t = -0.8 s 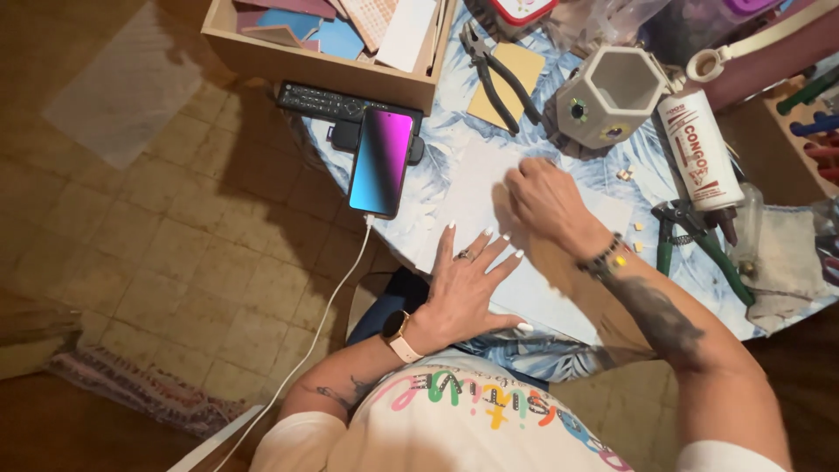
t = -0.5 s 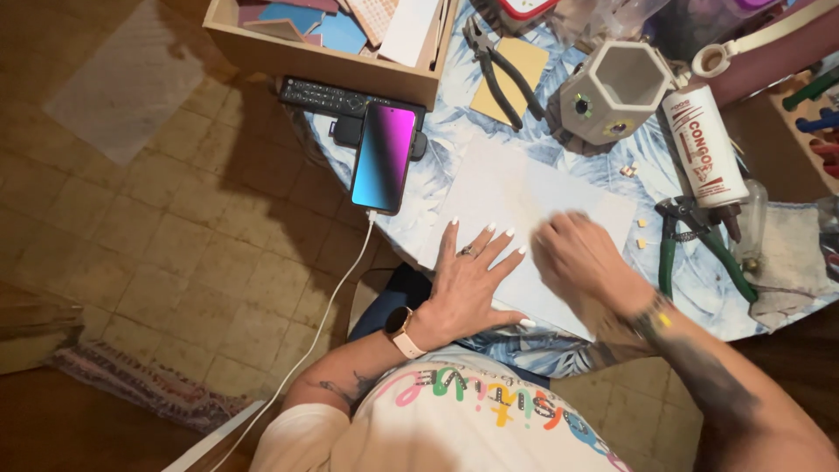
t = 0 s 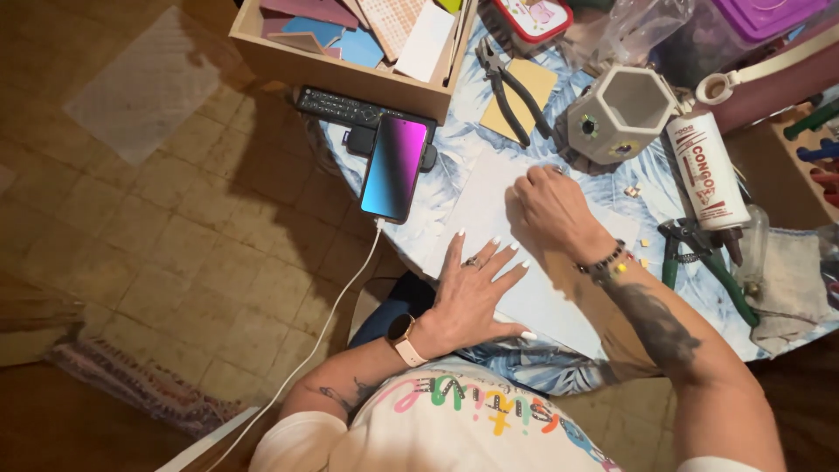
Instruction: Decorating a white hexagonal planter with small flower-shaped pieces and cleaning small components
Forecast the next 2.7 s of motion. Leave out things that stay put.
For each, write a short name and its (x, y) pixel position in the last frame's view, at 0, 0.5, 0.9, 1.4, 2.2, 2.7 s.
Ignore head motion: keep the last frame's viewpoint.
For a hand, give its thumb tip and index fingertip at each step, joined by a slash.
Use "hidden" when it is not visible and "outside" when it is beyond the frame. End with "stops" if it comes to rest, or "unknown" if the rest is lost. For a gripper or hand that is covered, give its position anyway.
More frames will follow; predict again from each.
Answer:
left hand: (528, 335)/(524, 269) (535, 328)/(526, 267) (543, 262)/(560, 229) (539, 257)/(557, 231) (539, 261)/(556, 242) (538, 265)/(551, 246)
right hand: (522, 203)/(528, 198) (576, 298)/(586, 294) (554, 239)/(538, 252) (556, 238)/(540, 250) (565, 243)/(550, 258) (557, 251)/(546, 267)

